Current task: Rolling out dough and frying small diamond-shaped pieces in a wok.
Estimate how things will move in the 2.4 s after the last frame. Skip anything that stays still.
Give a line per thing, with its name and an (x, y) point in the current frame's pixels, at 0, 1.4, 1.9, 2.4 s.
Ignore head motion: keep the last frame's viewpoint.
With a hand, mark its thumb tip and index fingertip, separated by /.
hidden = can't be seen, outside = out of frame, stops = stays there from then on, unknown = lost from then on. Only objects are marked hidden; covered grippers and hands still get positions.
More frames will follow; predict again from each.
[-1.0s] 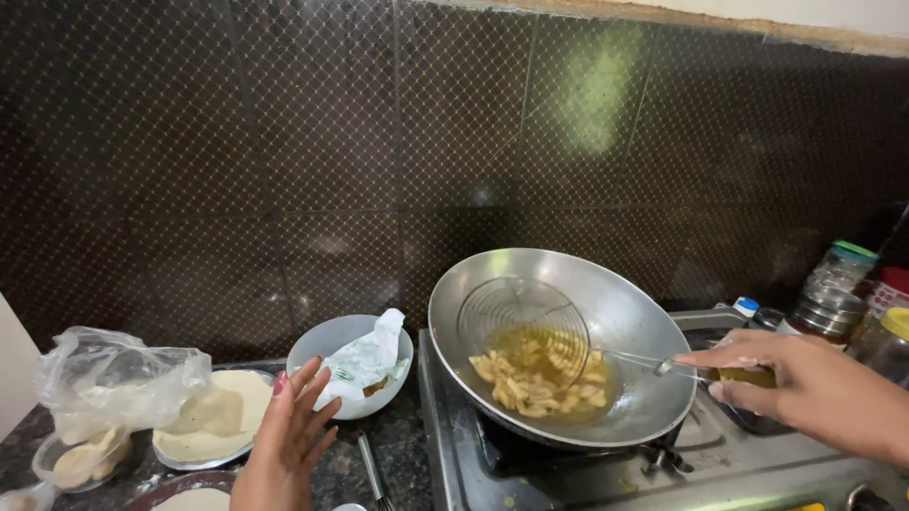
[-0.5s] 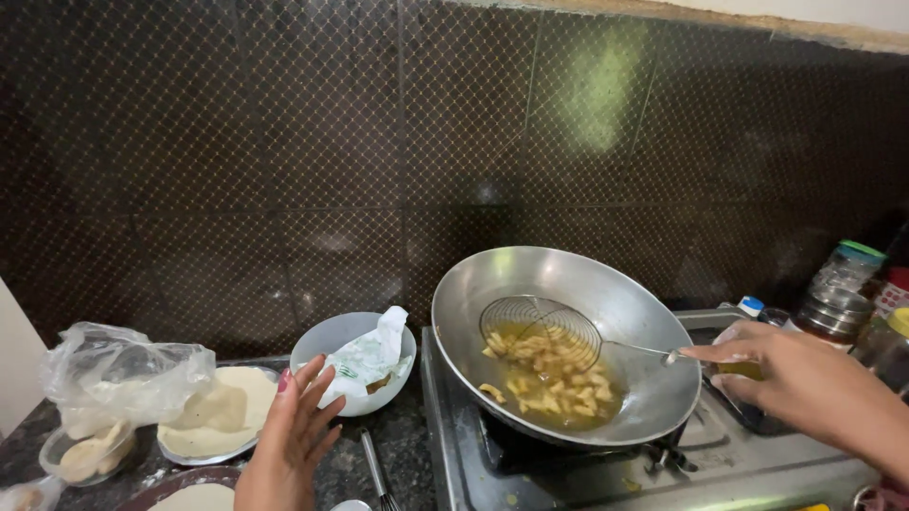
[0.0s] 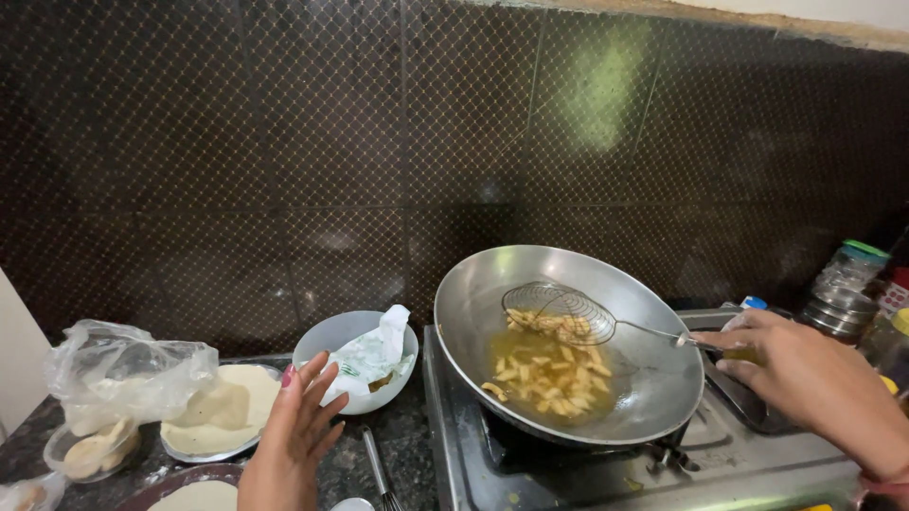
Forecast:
wire spider skimmer: (612, 321) (597, 333) (580, 344) (594, 339)
right hand: (728, 373)/(700, 340) (688, 383)/(675, 362) (691, 391)/(668, 371) (717, 385)/(705, 365)

